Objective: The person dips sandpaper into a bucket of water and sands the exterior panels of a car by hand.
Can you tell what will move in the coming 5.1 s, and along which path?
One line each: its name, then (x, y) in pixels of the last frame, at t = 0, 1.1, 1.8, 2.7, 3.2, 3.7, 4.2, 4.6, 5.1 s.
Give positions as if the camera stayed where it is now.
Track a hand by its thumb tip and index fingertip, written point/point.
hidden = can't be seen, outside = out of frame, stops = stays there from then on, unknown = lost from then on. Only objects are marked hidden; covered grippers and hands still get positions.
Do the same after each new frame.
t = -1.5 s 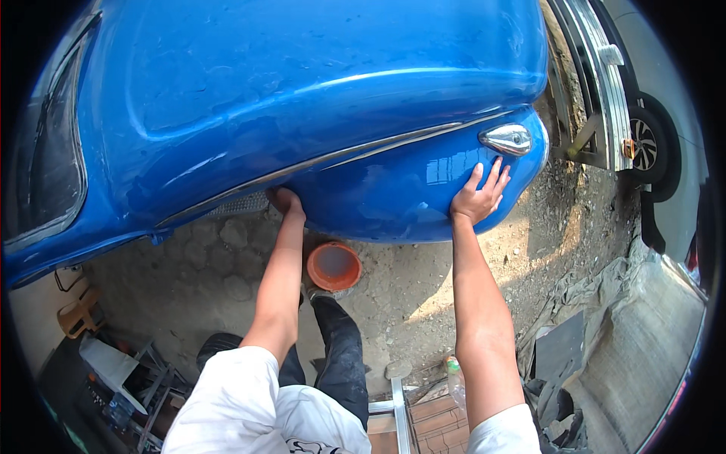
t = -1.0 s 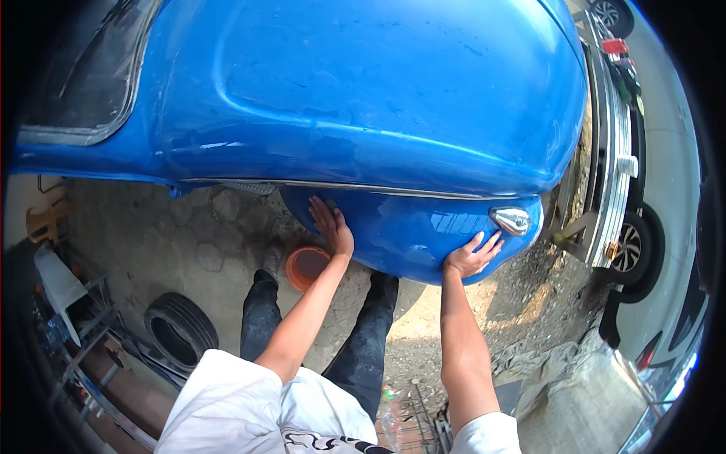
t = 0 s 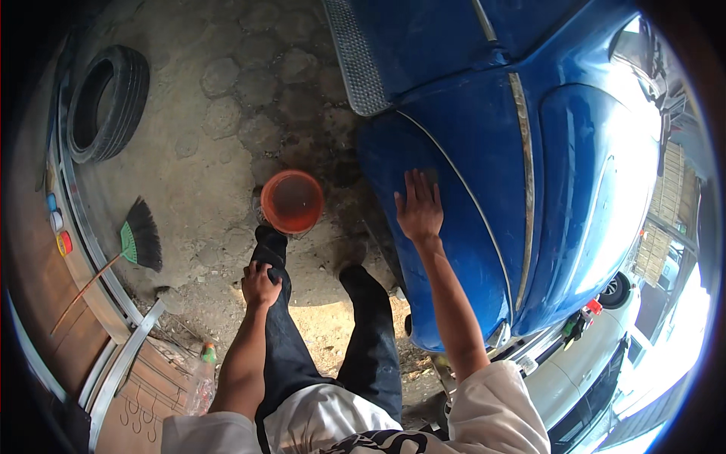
dark grey sandpaper piece: (425, 179) (440, 143) (458, 228) (411, 203) (414, 173) (428, 141) (412, 138) (400, 136) (399, 129)
left hand: (279, 278)/(269, 265) (298, 286)/(286, 279) (285, 291)/(276, 285) (295, 291)/(282, 285) (291, 296)/(279, 291) (301, 293)/(287, 289) (304, 287)/(290, 280) (297, 294)/(283, 289) (300, 293)/(286, 288)
right hand: (405, 189)/(420, 170) (424, 166)/(431, 148) (435, 257)/(447, 229) (391, 231)/(397, 206) (391, 199)/(403, 173) (402, 156)/(421, 135) (395, 136)/(415, 117) (377, 158)/(389, 137) (382, 153)/(387, 132)

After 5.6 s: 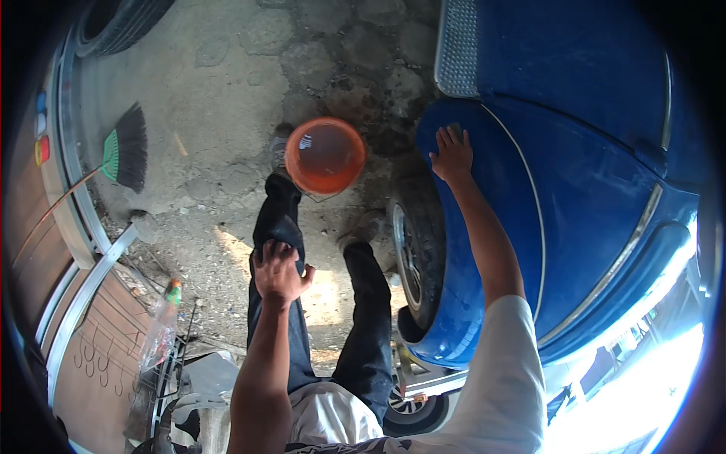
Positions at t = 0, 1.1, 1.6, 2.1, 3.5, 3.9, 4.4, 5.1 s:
dark grey sandpaper piece: (453, 133) (450, 221) (506, 286) (472, 324) (457, 273) (446, 273) (446, 245) (470, 287)
left hand: (308, 268)/(292, 257) (300, 270)/(289, 265) (295, 262)/(284, 257) (293, 243)/(281, 239) (294, 252)/(282, 250) (295, 261)/(283, 259) (304, 276)/(296, 275) (468, 282)/(471, 260)
right hand: (428, 155)/(435, 134) (434, 251)/(440, 225) (484, 294)/(508, 282) (446, 324)/(470, 316) (434, 299)/(444, 277) (439, 299)/(438, 274) (440, 270)/(435, 247) (503, 265)/(509, 243)

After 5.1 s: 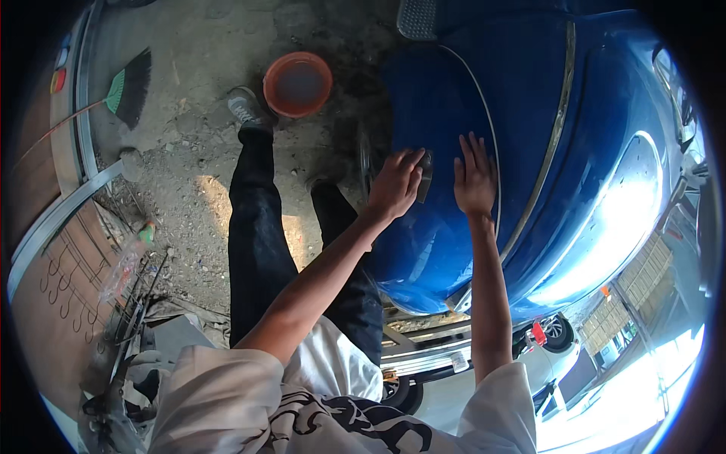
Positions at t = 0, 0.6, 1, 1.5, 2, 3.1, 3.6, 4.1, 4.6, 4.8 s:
dark grey sandpaper piece: (423, 176) (391, 170) (407, 169) (394, 112) (405, 128) (400, 134) (402, 136) (414, 135) (389, 175) (384, 150)
left hand: (420, 170)/(421, 146) (407, 175)/(395, 151) (412, 132)/(402, 108) (403, 122)/(390, 107) (418, 149)/(403, 125) (414, 143)/(396, 122) (414, 148)/(395, 126) (421, 151)/(407, 127) (398, 178)/(382, 159) (390, 148)/(379, 141)

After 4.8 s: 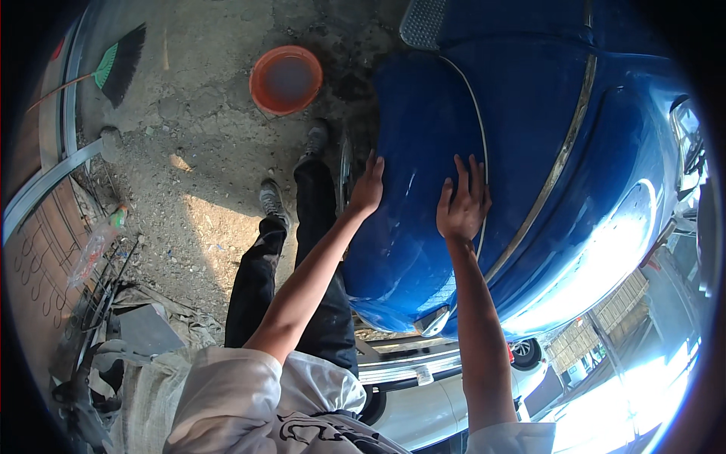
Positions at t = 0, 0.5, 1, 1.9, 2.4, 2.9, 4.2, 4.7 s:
dark grey sandpaper piece: (373, 162) (364, 175) (360, 182) (353, 195) (354, 209) (350, 193) (397, 137) (398, 126)
left hand: (380, 162)/(369, 152) (363, 165)/(366, 181) (362, 152)/(366, 165) (357, 188)/(353, 187) (351, 194)/(359, 211) (345, 182)/(351, 203) (398, 173)/(389, 144) (399, 149)/(393, 127)

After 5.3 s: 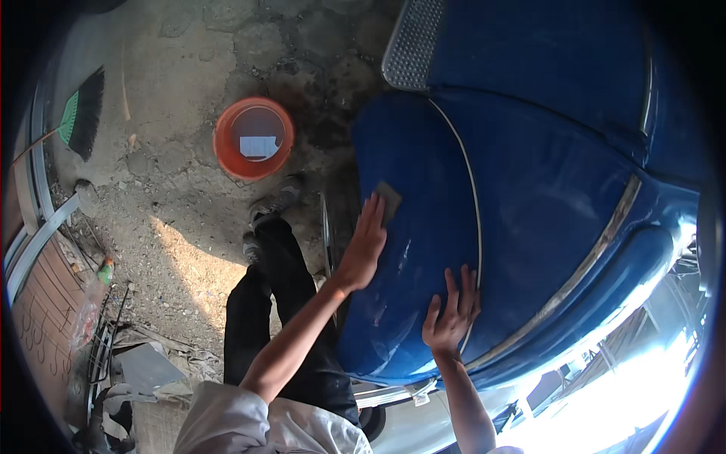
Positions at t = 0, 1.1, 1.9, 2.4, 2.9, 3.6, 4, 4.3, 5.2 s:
dark grey sandpaper piece: (386, 201) (351, 115) (433, 139) (422, 103) (453, 201) (442, 250) (447, 286) (423, 327) (432, 315)
left hand: (380, 211)/(376, 184) (350, 119)/(352, 121) (426, 151)/(425, 128) (431, 121)/(428, 109) (440, 226)/(455, 197) (418, 286)/(443, 256) (418, 308)/(451, 290) (398, 336)/(430, 322) (427, 316)/(425, 309)
right hand: (438, 299)/(448, 273) (433, 314)/(445, 288) (431, 313)/(440, 290) (424, 306)/(431, 281) (424, 299)/(432, 278) (406, 347)/(424, 337) (402, 340)/(424, 333) stops

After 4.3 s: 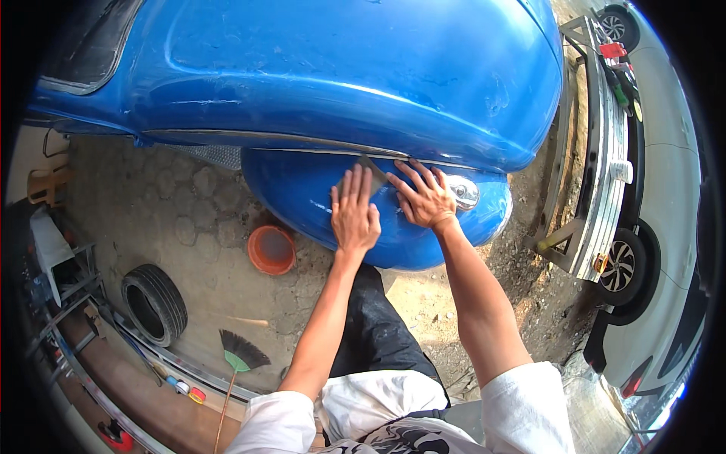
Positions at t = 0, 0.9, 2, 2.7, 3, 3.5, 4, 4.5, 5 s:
dark grey sandpaper piece: (370, 176) (332, 175) (235, 152) (249, 150) (239, 154) (272, 151) (269, 152) (243, 148) (242, 137)
left hand: (371, 204)/(362, 169) (320, 185)/(314, 186) (250, 148)/(242, 147) (260, 145)/(247, 146) (248, 151)/(241, 150) (271, 151)/(260, 143) (265, 160)/(257, 150) (238, 141)/(233, 144) (249, 133)/(253, 136)

